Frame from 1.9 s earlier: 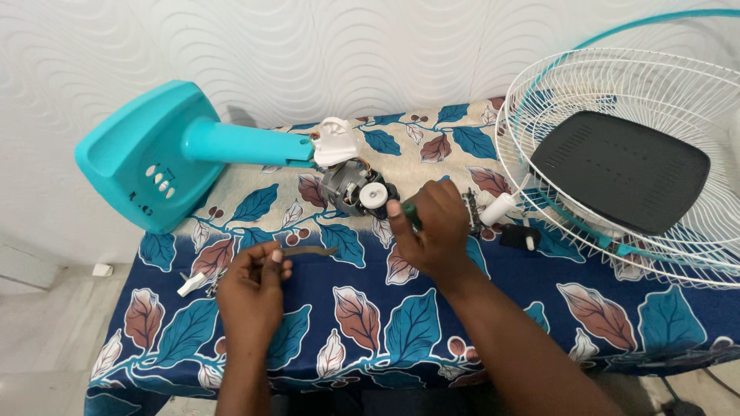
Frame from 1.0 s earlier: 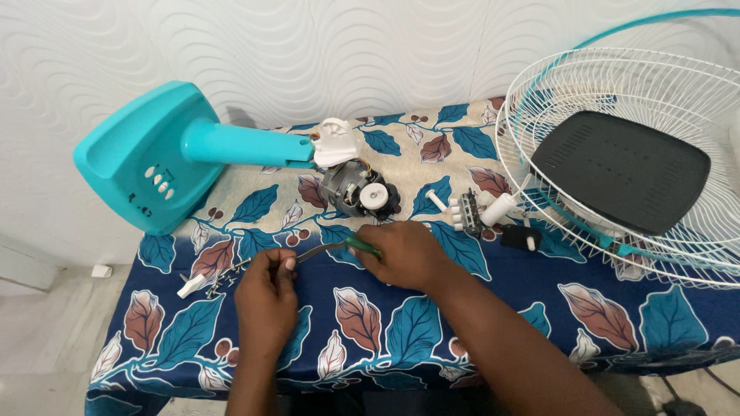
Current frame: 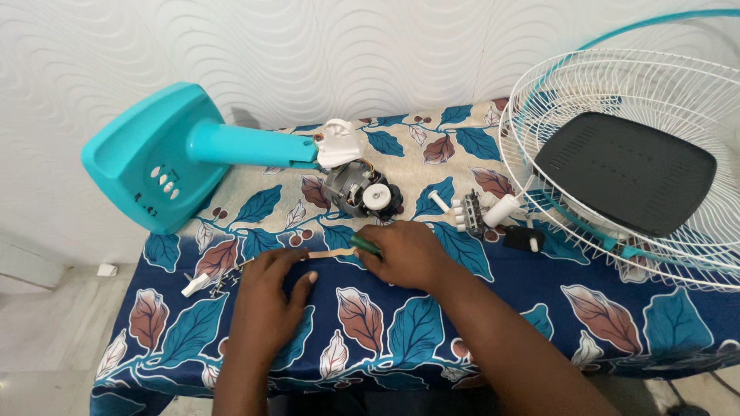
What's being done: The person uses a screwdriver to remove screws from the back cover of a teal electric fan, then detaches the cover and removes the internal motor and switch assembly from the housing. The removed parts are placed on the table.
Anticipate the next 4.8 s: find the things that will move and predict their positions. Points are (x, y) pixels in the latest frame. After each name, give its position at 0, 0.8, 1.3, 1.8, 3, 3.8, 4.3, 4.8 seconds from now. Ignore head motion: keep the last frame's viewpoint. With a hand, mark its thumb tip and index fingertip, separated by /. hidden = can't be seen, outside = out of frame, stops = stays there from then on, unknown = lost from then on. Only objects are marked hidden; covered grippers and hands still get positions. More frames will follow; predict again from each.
green-handled screwdriver: (368, 245) (375, 236) (381, 222) (374, 226) (370, 228) (381, 224) (444, 187) (445, 188)
curved brass-colored link arm: (331, 253) (338, 249) (356, 244) (356, 248) (344, 233) (345, 236) (403, 181) (408, 184)
left hand: (312, 276)/(302, 252) (309, 257)/(310, 253) (279, 265)/(265, 254) (248, 290)/(217, 269) (226, 293)/(214, 281) (211, 272)/(204, 273) (318, 225)/(320, 208) (373, 188)/(373, 178)
right hand: (358, 256)/(360, 243) (350, 255)/(349, 249) (361, 232)/(358, 233) (357, 239)/(355, 240) (353, 238)/(357, 244) (362, 245)/(360, 236) (424, 181)/(420, 175) (444, 163)/(423, 176)

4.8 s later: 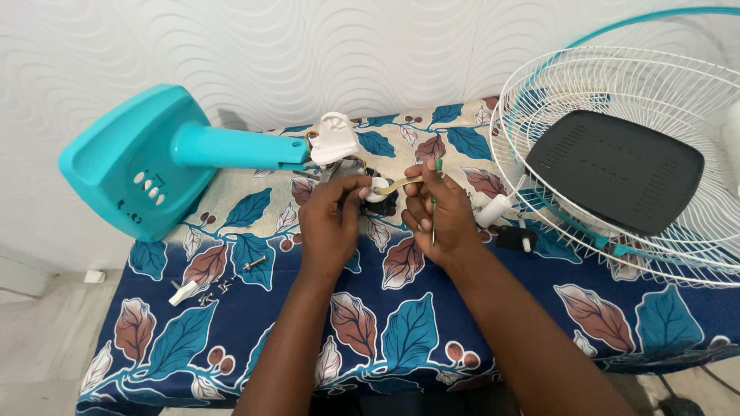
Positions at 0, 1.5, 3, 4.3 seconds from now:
green-handled screwdriver: (436, 187) (437, 186) (442, 181) (450, 179)
left hand: (363, 189)/(363, 179) (371, 192)/(373, 180) (386, 203)/(379, 180) (384, 205)/(377, 180)
right hand: (435, 162)/(413, 175) (427, 164)/(417, 177) (442, 159)/(421, 170) (432, 174)/(430, 168)

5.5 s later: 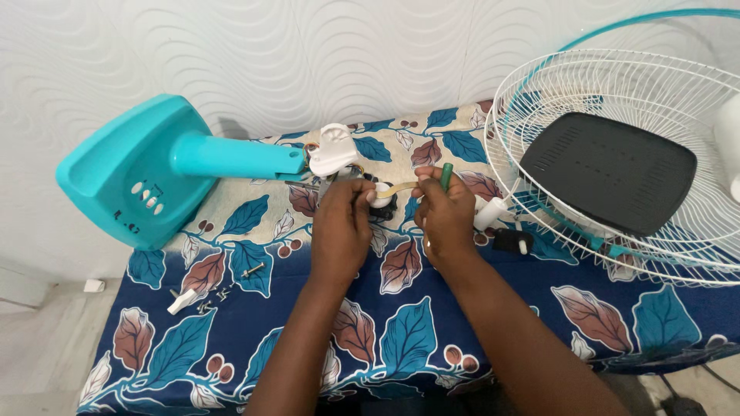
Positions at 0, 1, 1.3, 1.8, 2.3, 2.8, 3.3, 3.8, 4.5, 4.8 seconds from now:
small metal screw: hidden (348, 185) (353, 190) (352, 199) (349, 190) (352, 191) (356, 193) (357, 199) hidden hidden
left hand: (370, 191)/(367, 188) (348, 193)/(340, 177) (352, 197)/(343, 178) (358, 202)/(356, 189) (346, 196)/(343, 183) (355, 197)/(353, 183) (360, 200)/(352, 195) (358, 205)/(352, 198) (308, 260)/(301, 250) (338, 217)/(335, 205)

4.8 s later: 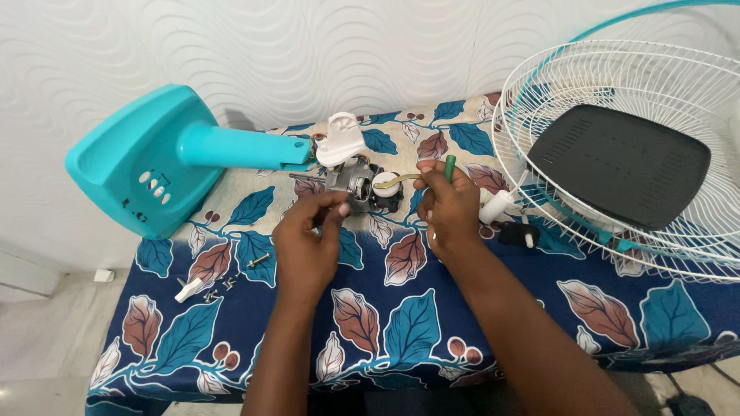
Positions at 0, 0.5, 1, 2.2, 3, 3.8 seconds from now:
left hand: (343, 207)/(339, 196) (374, 180)/(377, 171) (372, 185)/(375, 172) (383, 189)/(387, 176) (386, 188)/(387, 177) (380, 186)/(389, 176)
right hand: (428, 170)/(422, 166) (429, 165)/(431, 164) (443, 158)/(425, 163) stops

